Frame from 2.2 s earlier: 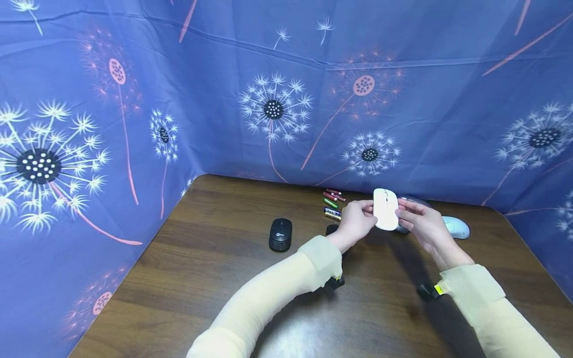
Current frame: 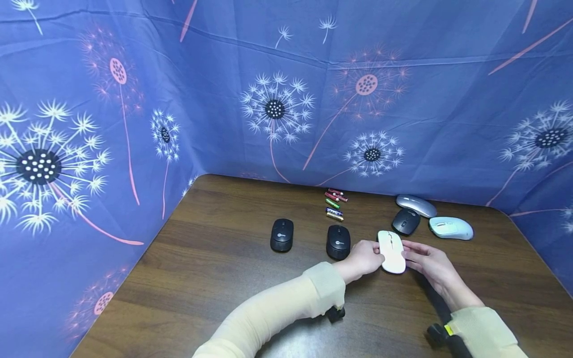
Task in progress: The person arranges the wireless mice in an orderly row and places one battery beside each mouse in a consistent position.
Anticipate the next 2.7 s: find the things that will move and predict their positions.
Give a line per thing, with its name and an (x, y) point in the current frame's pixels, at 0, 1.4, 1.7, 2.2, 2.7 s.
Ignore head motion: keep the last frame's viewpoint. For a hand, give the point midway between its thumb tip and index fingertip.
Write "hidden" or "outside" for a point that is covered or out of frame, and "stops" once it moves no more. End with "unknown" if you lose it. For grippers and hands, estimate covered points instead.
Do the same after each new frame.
left hand: (390, 254) (390, 255) (392, 259) (395, 260) (401, 247)
right hand: (410, 249) (409, 250) (410, 251) (414, 251) (428, 244)

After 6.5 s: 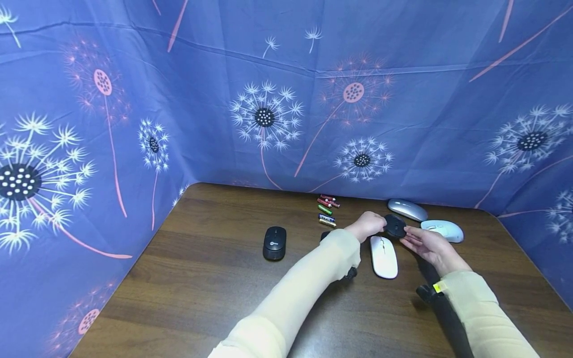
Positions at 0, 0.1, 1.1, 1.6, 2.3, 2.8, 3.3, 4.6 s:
black wireless mouse: (395, 226) (395, 226) (395, 214) (387, 214) (376, 217) (365, 223) (353, 233) (329, 262)
right hand: (413, 231) (413, 231) (414, 222) (406, 219) (396, 220) (386, 224) (374, 232) (348, 255)

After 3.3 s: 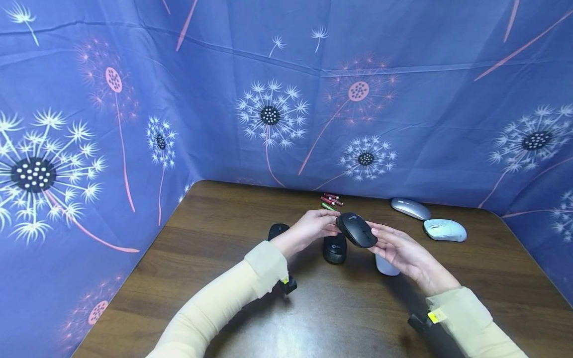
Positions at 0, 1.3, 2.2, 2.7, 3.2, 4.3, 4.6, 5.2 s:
black wireless mouse: (356, 230) (333, 258) (306, 254) (299, 252) (290, 257) (272, 278) stops
left hand: (345, 218) (330, 246) (298, 249) (289, 250) (280, 259) (264, 283) (264, 288) (263, 289)
right hand: (377, 229) (351, 251) (335, 264) (321, 265) (311, 263) (292, 275) (289, 277) (287, 275)

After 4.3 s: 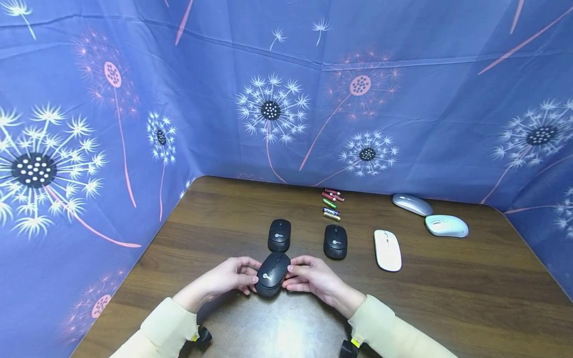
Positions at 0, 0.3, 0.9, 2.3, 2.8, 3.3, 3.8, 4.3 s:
left hand: (265, 278) (265, 283) (264, 284) (265, 286) (265, 285) (267, 271) (288, 255) (323, 230)
right hand: (293, 270) (290, 272) (287, 270) (287, 269) (292, 273) (306, 274) (339, 258) (376, 234)

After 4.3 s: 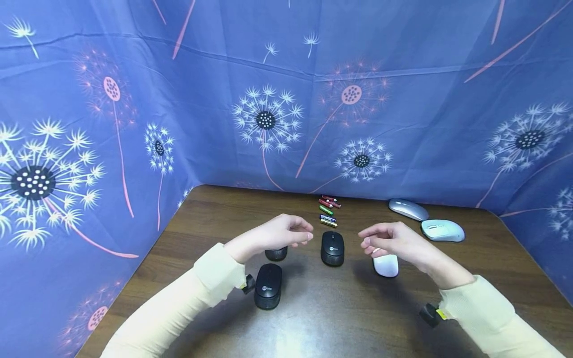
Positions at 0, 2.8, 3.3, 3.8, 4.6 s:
pale blue wireless mouse: (443, 231) hidden (439, 231) (433, 235) (428, 240)
left hand: (319, 236) (422, 227) (427, 235) (429, 241) (426, 245)

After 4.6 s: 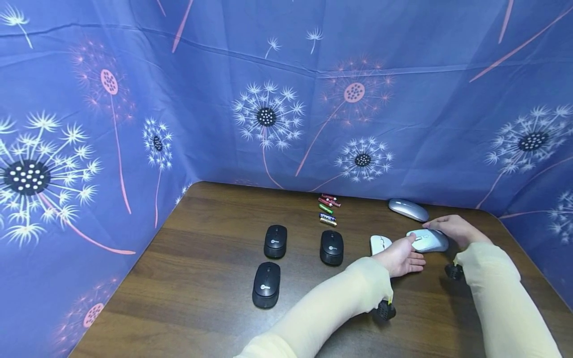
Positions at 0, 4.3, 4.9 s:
pale blue wireless mouse: (428, 241) (399, 205) (382, 203)
left hand: (426, 246) (395, 204) (375, 198)
right hand: (434, 228) (418, 198) (402, 196)

